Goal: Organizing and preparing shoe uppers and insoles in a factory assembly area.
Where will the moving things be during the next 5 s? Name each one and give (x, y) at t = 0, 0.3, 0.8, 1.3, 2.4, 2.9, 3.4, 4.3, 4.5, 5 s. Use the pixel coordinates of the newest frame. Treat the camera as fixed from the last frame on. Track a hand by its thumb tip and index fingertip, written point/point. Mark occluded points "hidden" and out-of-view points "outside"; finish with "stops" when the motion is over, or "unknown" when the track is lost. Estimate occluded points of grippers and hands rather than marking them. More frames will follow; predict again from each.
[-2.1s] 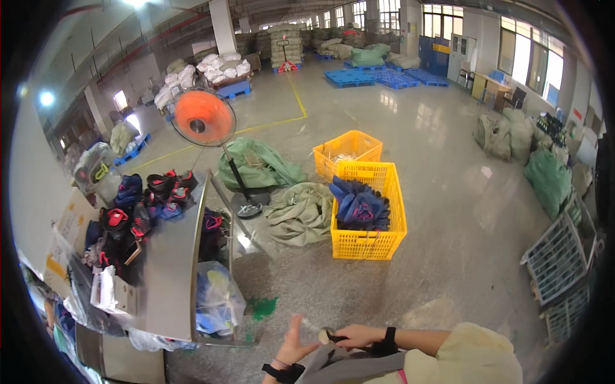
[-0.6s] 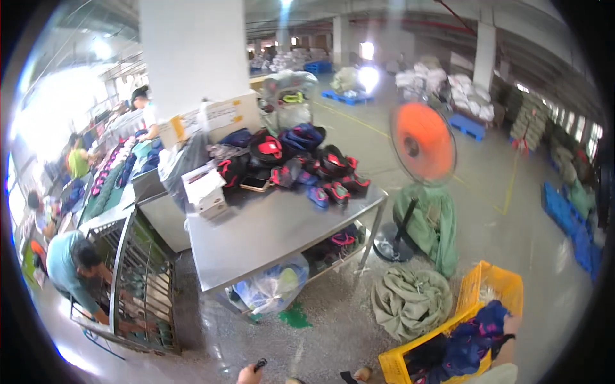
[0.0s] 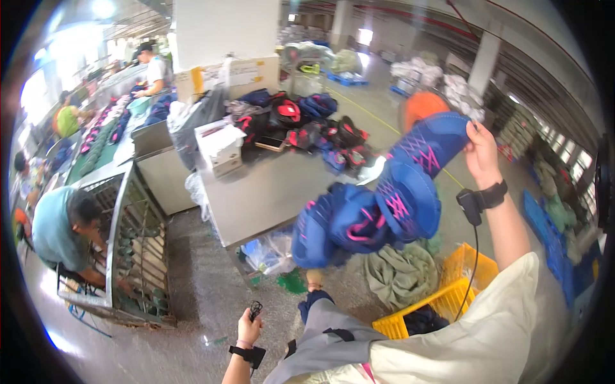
strung bundle of blue and pink shoe uppers: (375, 204) (300, 150) (310, 113) (308, 84) (291, 152) (293, 157) (287, 164) (267, 174) (270, 173) (280, 148)
small black scissors: (255, 310) (227, 307) (238, 242) (255, 172) hidden hidden hidden hidden hidden hidden
left hand: (258, 316)/(257, 316) (234, 311)/(234, 310) (272, 207)/(269, 210) (252, 159)/(253, 157) (292, 197)/(291, 185) (296, 187)/(291, 178) (291, 233)/(294, 216) (295, 229)/(297, 217) (309, 227)/(308, 211) (317, 212)/(307, 214)
right hand: (468, 121)/(464, 123) (397, 56)/(392, 54) (338, 17)/(329, 18) (412, 51)/(400, 42) (313, 212)/(314, 194) (323, 209)/(323, 201) (335, 196)/(333, 191) (323, 211)/(315, 209) (327, 204)/(325, 205) (294, 172)/(286, 174)

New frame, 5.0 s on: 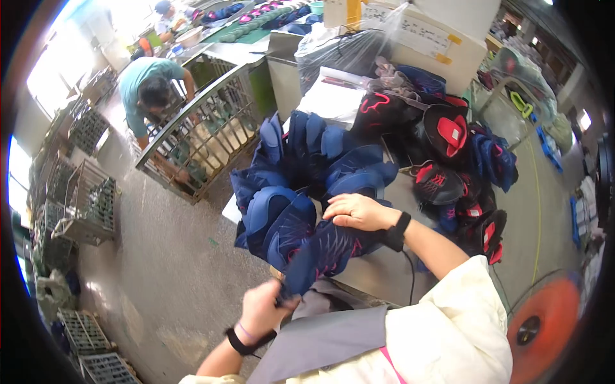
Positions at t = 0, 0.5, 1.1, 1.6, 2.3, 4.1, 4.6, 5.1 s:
strung bundle of blue and pink shoe uppers: (307, 197) (305, 196) (333, 210) (337, 217) (341, 224) (380, 219) (401, 226) (401, 219)
stack of blue and pink shoe uppers: hidden hidden hidden hidden hidden (309, 189) (300, 187) (291, 158)
left hand: (287, 296)/(276, 287) (258, 247)/(245, 227) (262, 249)/(262, 229) (319, 178)/(318, 179) (337, 190)/(339, 184) (306, 135)/(308, 142) (311, 137)/(313, 139) (369, 152)/(383, 137)
right hand: (333, 229)/(325, 220) (342, 249)/(321, 228) (360, 237)/(355, 229) (365, 186)/(365, 185) (371, 195)/(380, 191) (459, 138)/(445, 132) (457, 138)/(447, 138) (472, 123)/(460, 121)

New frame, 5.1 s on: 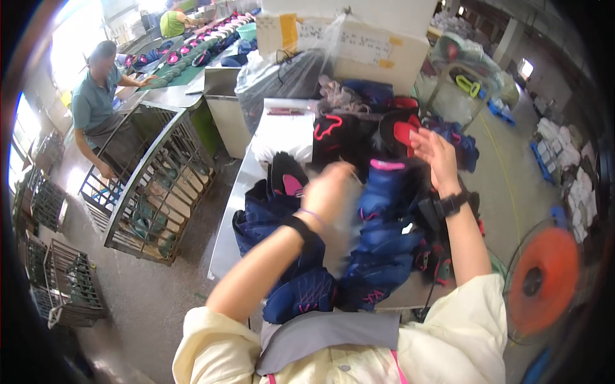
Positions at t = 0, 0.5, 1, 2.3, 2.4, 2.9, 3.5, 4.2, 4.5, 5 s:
strung bundle of blue and pink shoe uppers: (382, 235) (385, 229) (361, 215) stops
stack of blue and pink shoe uppers: (286, 240) (286, 240) (286, 240) (273, 242) (271, 241) (276, 249) (223, 232) (171, 157) (179, 112) (199, 49)
left hand: (339, 185)/(349, 166) (383, 206)/(393, 183) (262, 316)/(251, 296) (262, 302)/(242, 290) (264, 302)/(243, 290) (267, 301)/(269, 296) (189, 296)/(181, 262) (140, 212)/(136, 183) (142, 158)/(143, 138) (163, 85)/(166, 75)
right hand: (434, 132)/(420, 131) (563, 145)/(550, 122) (401, 247)/(399, 233) (308, 259)/(306, 248) (302, 242)/(302, 225) (277, 225)/(285, 209) (246, 226)/(239, 214) (190, 149)/(189, 144) (193, 97)/(195, 94) (208, 49)/(209, 48)

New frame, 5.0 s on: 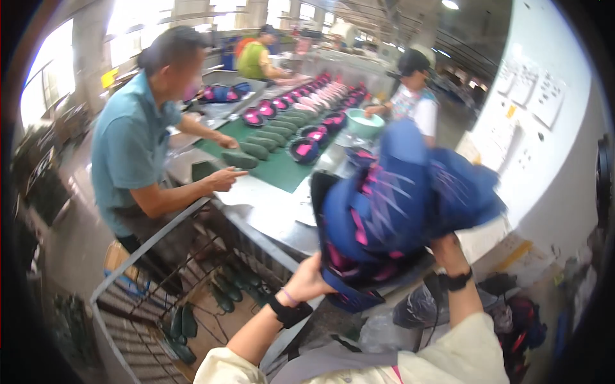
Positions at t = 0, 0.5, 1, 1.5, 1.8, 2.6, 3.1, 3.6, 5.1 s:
stack of blue and pink shoe uppers: (399, 211) (355, 160) (365, 192) (360, 193) (364, 190) (364, 190) (364, 190) (364, 190) hidden
small black scissors: hidden hidden hidden hidden hidden (499, 253) (521, 258) hidden hidden
left hand: (345, 286)/(341, 253) (326, 206)/(321, 188) (355, 197)/(347, 192) (327, 207)/(332, 201) (337, 216)/(344, 215) (490, 262)/(502, 262) (520, 263)/(527, 255) (513, 271)/(518, 266) outside
right hand: (429, 234)/(424, 227) (384, 153)/(377, 153) (379, 176)/(385, 180) (370, 189)/(372, 177) (384, 263)/(380, 244) outside outside outside unknown

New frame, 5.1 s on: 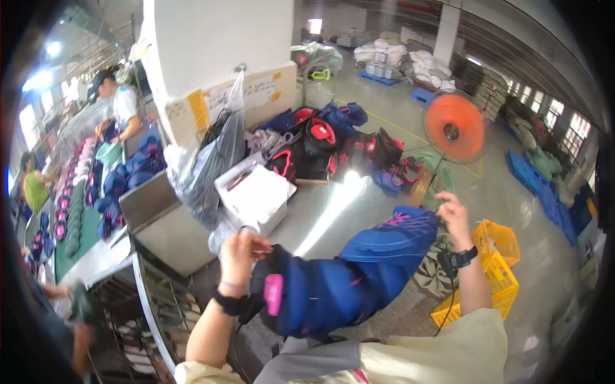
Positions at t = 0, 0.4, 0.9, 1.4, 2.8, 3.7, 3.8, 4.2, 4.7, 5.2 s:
strung bundle of blue and pink shoe uppers: (346, 278) (263, 379) outside outside hidden hidden hidden hidden hidden hidden
black cord: (437, 213) (337, 321) outside outside hidden hidden hidden hidden hidden hidden
left hand: (247, 229)/(261, 240) outside unknown
right hand: (445, 205)/(443, 214) (344, 294)/(351, 299) outside unknown

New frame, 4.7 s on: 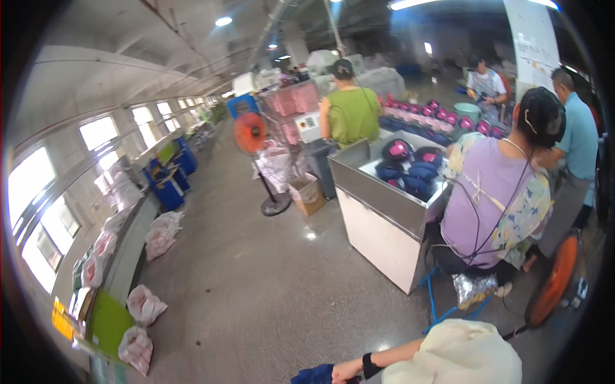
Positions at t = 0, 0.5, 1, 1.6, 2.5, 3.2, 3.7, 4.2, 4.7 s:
strung bundle of blue and pink shoe uppers: (315, 375) (303, 204) (409, 162) (416, 167) (416, 167) hidden hidden hidden hidden
black cord: (422, 288) (357, 197) (369, 205) (380, 211) hidden hidden hidden hidden hidden
left hand: outside (259, 214)/(267, 226) (368, 174)/(369, 178) (359, 237)/(367, 235) (339, 378)/(342, 374) outside unknown
right hand: (334, 381)/(340, 382) (368, 196)/(364, 202) (416, 182)/(418, 185) (360, 244)/(362, 244) outside outside unknown

